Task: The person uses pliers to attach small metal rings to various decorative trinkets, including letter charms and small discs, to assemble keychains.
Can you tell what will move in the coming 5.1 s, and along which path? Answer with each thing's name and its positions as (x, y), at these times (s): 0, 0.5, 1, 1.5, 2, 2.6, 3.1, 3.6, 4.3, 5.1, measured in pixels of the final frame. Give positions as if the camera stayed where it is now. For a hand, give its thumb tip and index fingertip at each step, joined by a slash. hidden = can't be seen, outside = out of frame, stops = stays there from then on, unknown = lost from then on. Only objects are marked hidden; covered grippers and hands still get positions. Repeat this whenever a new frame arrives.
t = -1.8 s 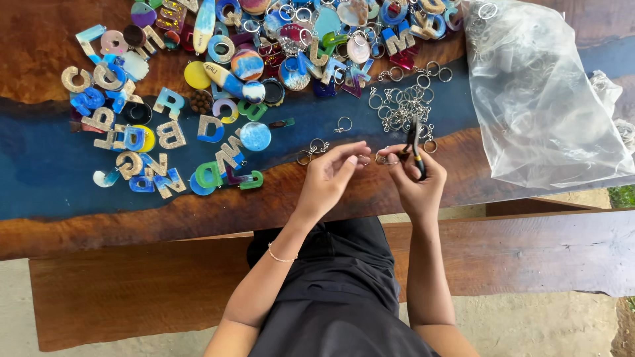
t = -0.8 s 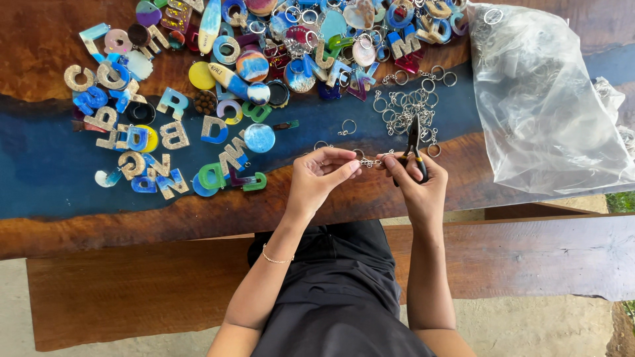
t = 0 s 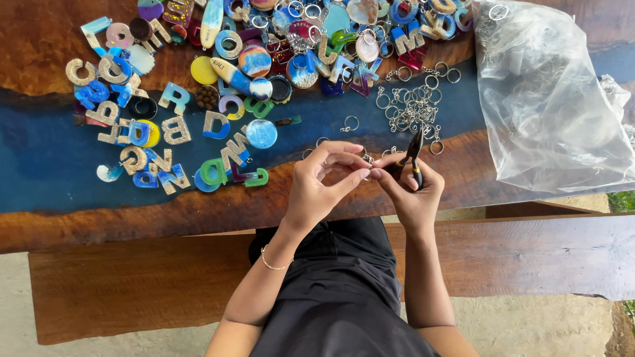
black-handled needle-nose pliers: (413, 159) (413, 161) (410, 150) (398, 151) (388, 171) (388, 172) (389, 173) (385, 174) (392, 170) (372, 178)
blue and gold letter B charm: (176, 131) (176, 131) (176, 131) (176, 131) (176, 131) (176, 131) (176, 131) (176, 131) (176, 131) (238, 145)
silver key ring with chain: (367, 162) (368, 165) (368, 162) (366, 176) (354, 163) (354, 165) (355, 164) (351, 167) (353, 159) (320, 175)
left hand: (368, 174)/(364, 148) (366, 173)/(355, 141) (368, 181)/(366, 158) (366, 165)/(366, 169) (353, 158)/(351, 161) (353, 161)/(351, 165) (352, 159)/(353, 164) (349, 155)/(351, 165) (179, 141)/(192, 128) (215, 139)/(239, 127)
right hand: (366, 167)/(406, 195) (369, 171)/(407, 196) (370, 166)/(409, 189) (370, 173)/(402, 183) (389, 175)/(396, 191) (388, 177)/(396, 189) (389, 175)/(398, 190) (385, 177)/(399, 193) (390, 174)/(396, 189) (372, 183)/(381, 198)

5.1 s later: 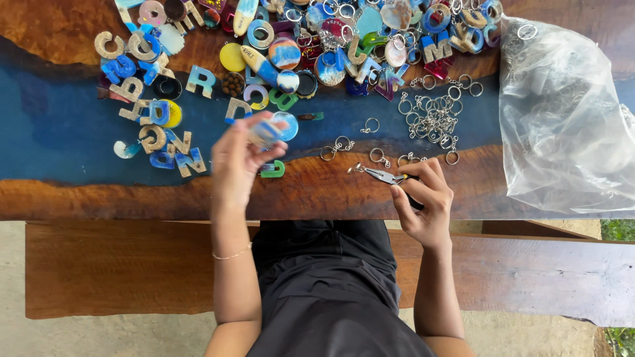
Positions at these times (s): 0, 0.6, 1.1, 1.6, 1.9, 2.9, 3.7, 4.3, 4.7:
black-handled needle-nose pliers: (393, 179) (395, 187) (394, 187) (396, 187) (401, 176) (425, 140) (442, 149) (437, 156) (425, 161)
blue and gold letter B charm: (265, 134) (353, 177) (353, 178) (356, 182) (372, 167) hidden hidden (363, 150) (360, 168)
silver key ring with chain: (355, 170) (373, 181) (373, 182) (376, 183) (404, 128) (404, 128) (404, 128) (421, 149) (427, 155)
left hand: (242, 126)/(266, 117) (353, 158)/(367, 164) (354, 159)/(366, 167) (359, 165)/(370, 171) (368, 164)/(373, 155) (371, 128)/(377, 129) (375, 140)/(372, 136) (391, 151)/(383, 153) (388, 168)/(381, 168)
right hand: (394, 185)/(400, 200) (399, 192)/(406, 208) (397, 192)/(406, 210) (397, 192)/(407, 212) (401, 178)/(404, 198) (401, 136)/(420, 161) (412, 156)/(421, 172) (407, 158)/(433, 191) (397, 168)/(427, 195)

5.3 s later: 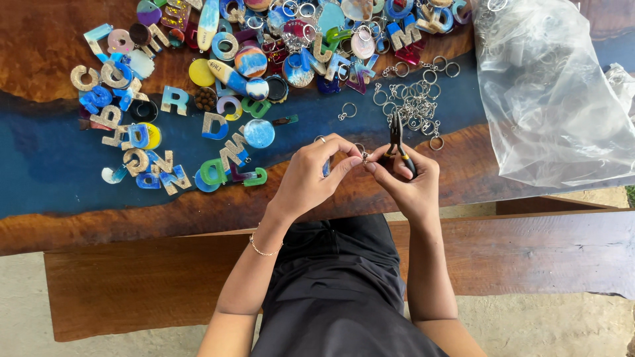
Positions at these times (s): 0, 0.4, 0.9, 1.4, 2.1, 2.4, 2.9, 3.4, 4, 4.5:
black-handled needle-nose pliers: (397, 145) (399, 146) (397, 149) (404, 148) (389, 157) (386, 159) (388, 150) (397, 147) (412, 147) (406, 151)
blue and gold letter B charm: (326, 168) (324, 167) (319, 172) (320, 170) (323, 176) (324, 176) (320, 174) (318, 177) (329, 175) (346, 172)
silver key ring with chain: (362, 156) (363, 154) (359, 160) (359, 159) (342, 187) (343, 188) (345, 180) (352, 166) (353, 157) (356, 181)
left hand: (357, 157)/(358, 163) (361, 162)/(359, 164) (356, 160)/(360, 158) (361, 162)/(360, 161) (359, 178)/(358, 185) (360, 178)/(357, 185) (355, 171)/(357, 175) (359, 172)/(359, 166) (331, 175)/(355, 147) (347, 169)/(348, 145)
right hand: (368, 162)/(395, 182) (370, 161)/(402, 186) (366, 165)/(399, 192) (364, 162)/(403, 188) (357, 177)/(399, 192) (360, 179)/(403, 193) (354, 173)/(395, 188) (362, 166)/(400, 187) (369, 166)/(409, 188) (364, 176)/(412, 193)

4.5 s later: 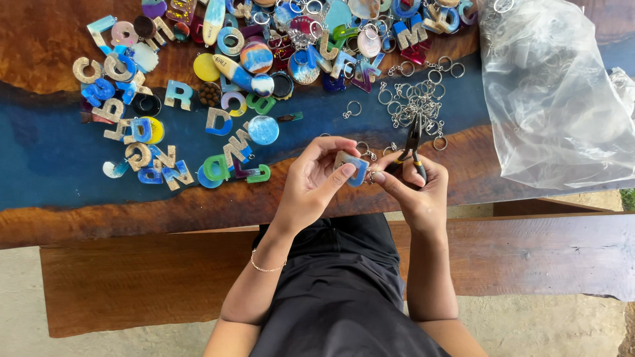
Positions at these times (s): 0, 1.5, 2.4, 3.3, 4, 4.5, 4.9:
black-handled needle-nose pliers: (412, 149) (396, 184) (387, 174) (389, 175) (386, 178) (378, 174) (374, 175)
blue and gold letter B charm: (351, 169) (351, 175) (359, 172) (363, 176) (353, 173) (347, 170) (333, 166)
silver key ring with chain: (370, 176) (366, 174) (354, 163) (356, 168) (354, 167) (351, 157) (346, 159)
left hand: (353, 166)/(354, 142) (364, 173)/(360, 174) (355, 166)/(352, 166) (354, 167)/(355, 168) (353, 172)/(356, 163) (346, 157)/(354, 150) (341, 156)/(345, 152)
right hand: (369, 173)/(417, 191) (365, 172)/(403, 204) (388, 181)/(390, 190) (390, 184)/(401, 192) (381, 187)/(395, 197) (374, 182)/(384, 195) (368, 183)/(379, 194)

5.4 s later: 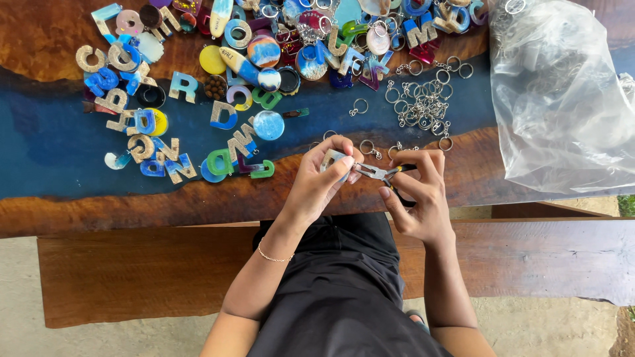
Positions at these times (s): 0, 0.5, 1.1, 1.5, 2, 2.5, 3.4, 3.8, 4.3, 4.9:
black-handled needle-nose pliers: (385, 176) (383, 175) (408, 171) (414, 175) (411, 171) (406, 152) (429, 152) (463, 151) (476, 149) (476, 153)
blue and gold letter B charm: (335, 165) (334, 165) (329, 139) (292, 65) (283, 50) stops
silver key ring with chain: (355, 167) (355, 167) (346, 135) (324, 104) (298, 66) (273, 30) stops
silver key ring with chain: (317, 148) (317, 148) (317, 148) (317, 148) (317, 148) (317, 148) (311, 150) (310, 159) (329, 151) (335, 154)
silver key ring with chain: (446, 143) (446, 143) (446, 143) (446, 143) (446, 143) (446, 143) (446, 143) (446, 143) (446, 143) (443, 158)
left hand: (353, 163)/(351, 154) (354, 165)/(350, 158) (341, 134)/(342, 121) (306, 61)/(306, 50) (289, 42)/(285, 27) (319, 132)/(319, 130) (317, 153)/(314, 151) (321, 159)/(316, 162) (330, 158)/(331, 156) (330, 157)/(328, 158)
right hand: (379, 187)/(393, 193) (378, 190)/(392, 196) (405, 180)/(411, 192) (412, 183)/(419, 199) (410, 178)/(412, 194) (406, 157)/(401, 172) (430, 158)/(423, 179) (464, 158)/(451, 182) (447, 150)/(454, 168) (442, 159)/(460, 178)

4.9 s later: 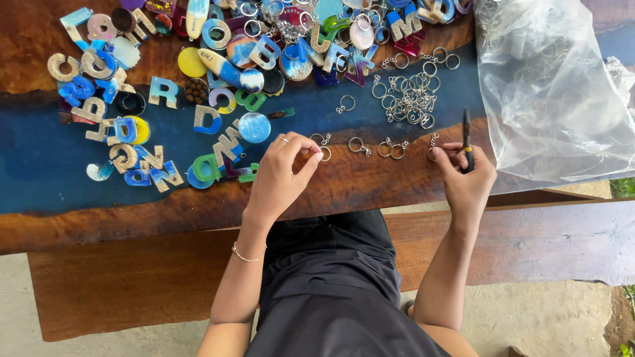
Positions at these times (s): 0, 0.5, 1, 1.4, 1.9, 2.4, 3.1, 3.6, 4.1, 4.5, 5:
black-handled needle-nose pliers: (466, 145) (452, 123) (460, 130) (426, 144) (415, 150) (408, 152) (394, 162) (390, 161) (373, 161) stops
silver key ring with chain: (434, 152) (425, 140) (406, 140) (382, 153) (371, 158) (369, 157) (366, 164) (358, 171) (334, 147) (337, 148) (339, 152)
left hand: (318, 157)/(317, 157) (311, 146)/(312, 145) (331, 152)/(337, 153) (373, 162)/(378, 159) (365, 155)/(366, 154) (365, 156)/(366, 158) (360, 162)/(357, 163) (358, 161)/(355, 162) (329, 144)/(332, 148) (334, 148)/(337, 150) (334, 150)/(337, 154)
right hand: (432, 152)/(451, 171) (430, 140)/(434, 140) (419, 145)/(453, 165) (380, 160)/(420, 182) (363, 165)/(403, 187) (368, 161)/(404, 188) (367, 161)/(399, 193) (363, 163)/(394, 191) (368, 167)/(380, 182) stops

